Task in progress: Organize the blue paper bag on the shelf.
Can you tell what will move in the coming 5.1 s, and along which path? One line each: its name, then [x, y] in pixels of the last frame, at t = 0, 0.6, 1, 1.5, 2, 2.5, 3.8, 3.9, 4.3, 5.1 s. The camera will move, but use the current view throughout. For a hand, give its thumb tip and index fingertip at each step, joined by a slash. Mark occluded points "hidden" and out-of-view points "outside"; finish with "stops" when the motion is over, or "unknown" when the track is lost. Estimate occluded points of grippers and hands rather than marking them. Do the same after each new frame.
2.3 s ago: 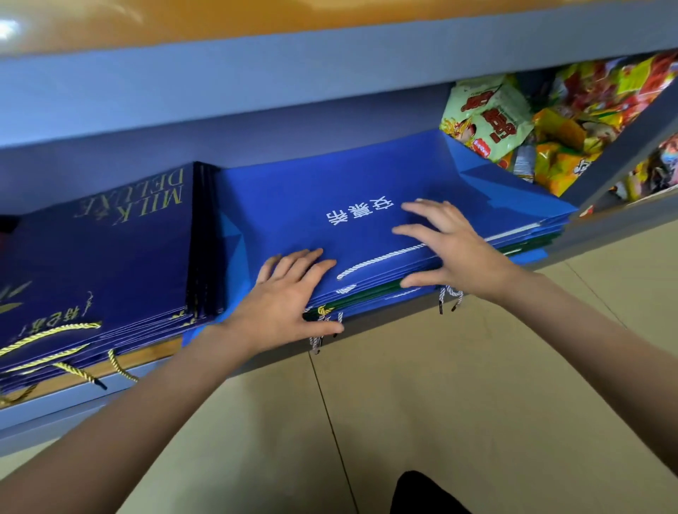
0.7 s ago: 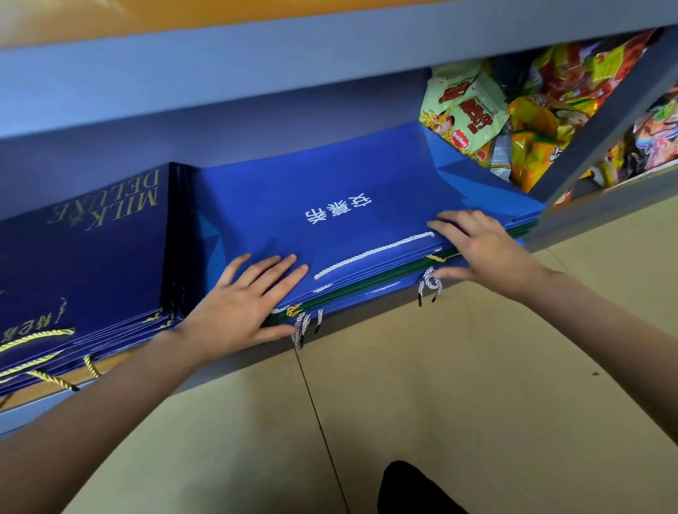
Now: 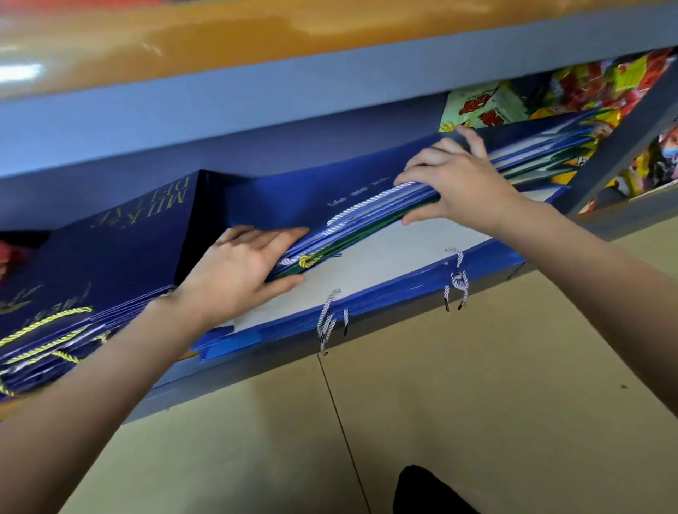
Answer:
stack of blue paper bags: [381, 201] [376, 218] [376, 215] [371, 214] [368, 212] [370, 213] [370, 216] [369, 225] [368, 229] [368, 214]
left hand: [300, 276]/[293, 234] [303, 351]/[311, 266] [317, 301]/[325, 235] [295, 263]/[297, 233] [289, 269]/[297, 232] [293, 270]/[300, 233] [293, 293]/[306, 248] [309, 309]/[313, 260] [318, 311]/[312, 273] [305, 266]/[304, 237]
right hand: [401, 219]/[395, 174] [402, 258]/[391, 213] [400, 247]/[389, 204] [344, 330]/[326, 303] [374, 265]/[381, 253] [446, 262]/[450, 268] [383, 301]/[387, 308] [386, 313]/[390, 317] [389, 309]/[395, 309] [366, 298]/[359, 285]

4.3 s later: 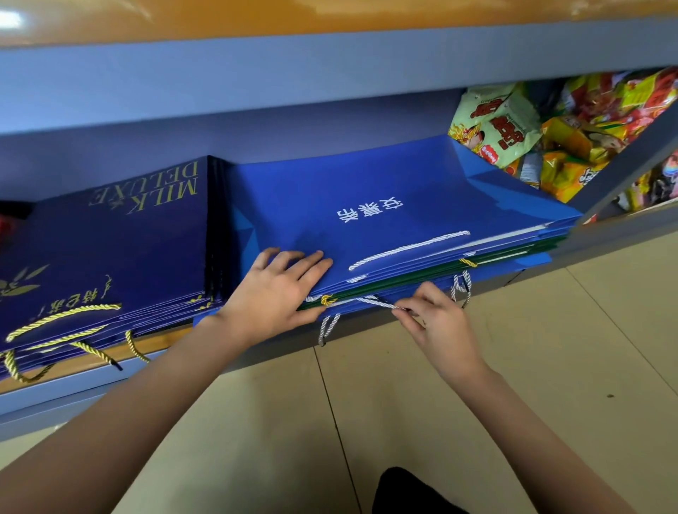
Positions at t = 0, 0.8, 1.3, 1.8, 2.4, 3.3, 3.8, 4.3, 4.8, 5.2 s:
stack of blue paper bags: [379, 225] [383, 209] [383, 215] [385, 212] [383, 217] [382, 222] [382, 224] [382, 223] [384, 224] [387, 217]
left hand: [324, 304]/[318, 265] [315, 257]/[315, 227] [316, 270]/[320, 238] [304, 277]/[314, 242] [298, 292]/[355, 266] [310, 310]/[359, 287] [356, 322]/[338, 261] [343, 303]/[359, 256] [329, 306]/[359, 255] [338, 273]/[346, 232]
right hand: [395, 307]/[399, 307] [373, 293]/[366, 281] [462, 264]/[483, 259] [404, 276]/[413, 282] [452, 270]/[457, 262] [453, 308]/[446, 285] [401, 297]/[415, 252] [452, 279]/[448, 227] [451, 280]/[440, 234] [393, 297]/[409, 273]

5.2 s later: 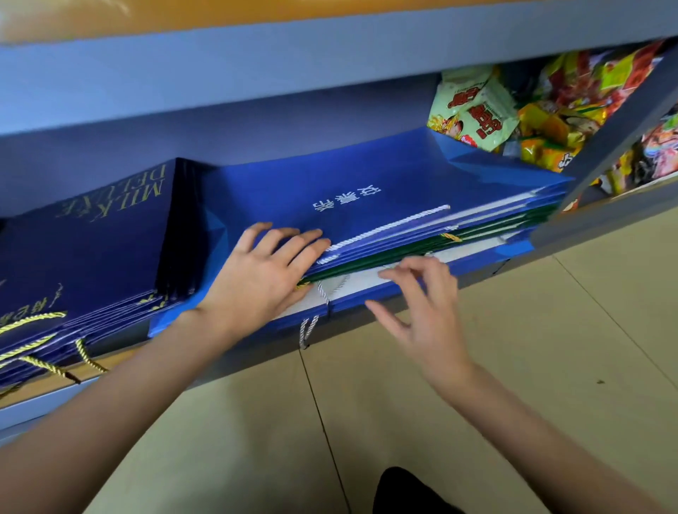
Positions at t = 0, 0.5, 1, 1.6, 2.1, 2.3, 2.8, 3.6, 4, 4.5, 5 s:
left hand: [311, 275]/[317, 233] [306, 275]/[317, 235] [310, 284]/[320, 247] [310, 306]/[320, 264] [317, 291]/[318, 257] [313, 272]/[315, 242] [317, 273]/[317, 246] [317, 277]/[318, 248] [320, 291]/[320, 260] [294, 340]/[303, 259] [284, 311]/[277, 263]
right hand: [366, 298]/[382, 272] [349, 284]/[350, 278] [386, 271]/[388, 280] [428, 271]/[436, 275] [414, 268]/[422, 278] [416, 262]/[423, 270] [406, 264]/[409, 268] [398, 264]/[392, 280] [413, 281]/[408, 281] [438, 288]/[427, 284] [284, 330]/[296, 343]

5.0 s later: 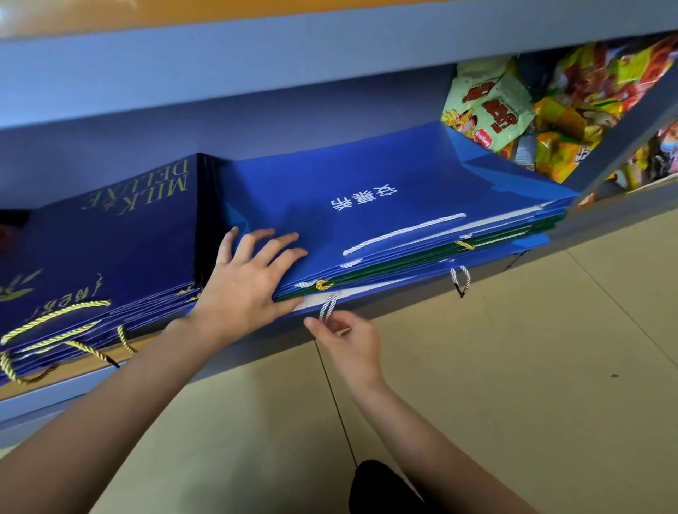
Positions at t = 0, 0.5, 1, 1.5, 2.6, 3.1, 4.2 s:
left hand: [305, 299]/[299, 252] [291, 274]/[293, 241] [294, 271]/[293, 240] [292, 270]/[293, 238] [302, 311]/[298, 260] [407, 282]/[411, 219] [402, 262]/[404, 220]
right hand: [305, 318]/[316, 330] [376, 277]/[381, 289] [345, 300]/[357, 284] [349, 311]/[352, 293] [413, 301]/[408, 295] [444, 279]/[471, 278] [411, 286]/[410, 269]

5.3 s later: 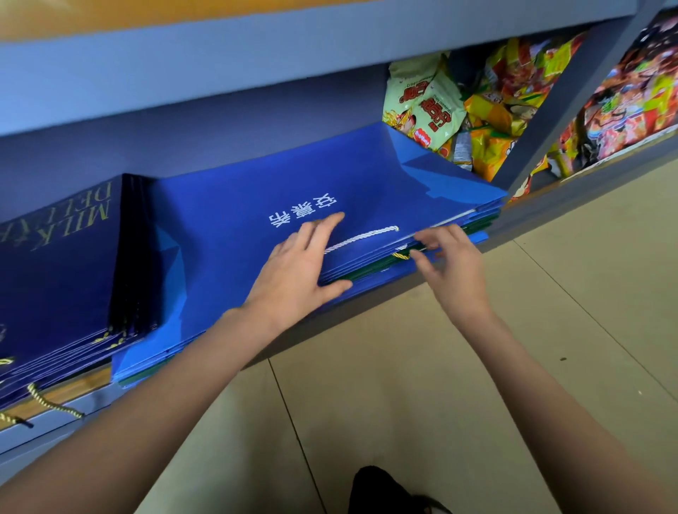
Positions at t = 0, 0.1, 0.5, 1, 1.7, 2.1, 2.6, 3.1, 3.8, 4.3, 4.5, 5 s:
stack of blue paper bags: [314, 227] [313, 227] [313, 227] [313, 226] [317, 194] [297, 161] [315, 199] [312, 225] [307, 228] [302, 228] stops
left hand: [353, 278]/[340, 209] [342, 282]/[326, 223] [340, 268]/[332, 239] [347, 275]/[331, 238] [322, 216]/[316, 198] [293, 169]/[278, 161] [327, 231]/[315, 201] [297, 315]/[288, 254] [254, 335]/[264, 274] [238, 313]/[248, 284] [231, 324]/[245, 275] [218, 300]/[228, 278]
right hand: [412, 251]/[416, 237] [406, 252]/[415, 238] [402, 261]/[402, 255] [450, 249]/[456, 244] [435, 245]/[435, 241] [405, 207]/[394, 175] [437, 207]/[423, 201] [403, 259]/[391, 224] [387, 260]/[366, 210] [293, 277]/[294, 256] [250, 308]/[269, 306] [249, 317]/[262, 312]

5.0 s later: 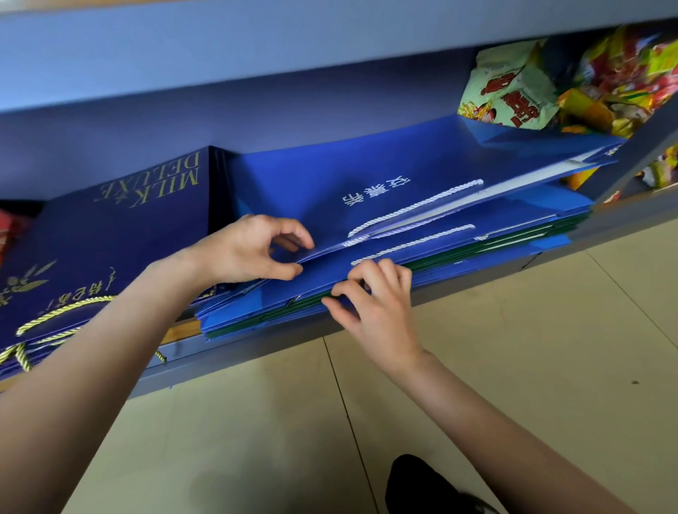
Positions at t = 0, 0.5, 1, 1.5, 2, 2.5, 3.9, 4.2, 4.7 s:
left hand: [301, 272]/[314, 251] [306, 298]/[313, 256] [292, 302]/[316, 256] [384, 267]/[387, 238] [368, 242]/[361, 231] [376, 279]/[379, 239] [339, 320]/[343, 251] [336, 330]/[339, 258] [337, 310]/[376, 254]
right hand: [328, 291]/[340, 288] [354, 272]/[381, 266] [402, 267]/[427, 255] [494, 240]/[487, 209] [482, 232]/[486, 191] [485, 244]/[479, 214] [502, 253]/[491, 210] [493, 252]/[487, 215] [459, 281]/[449, 214]

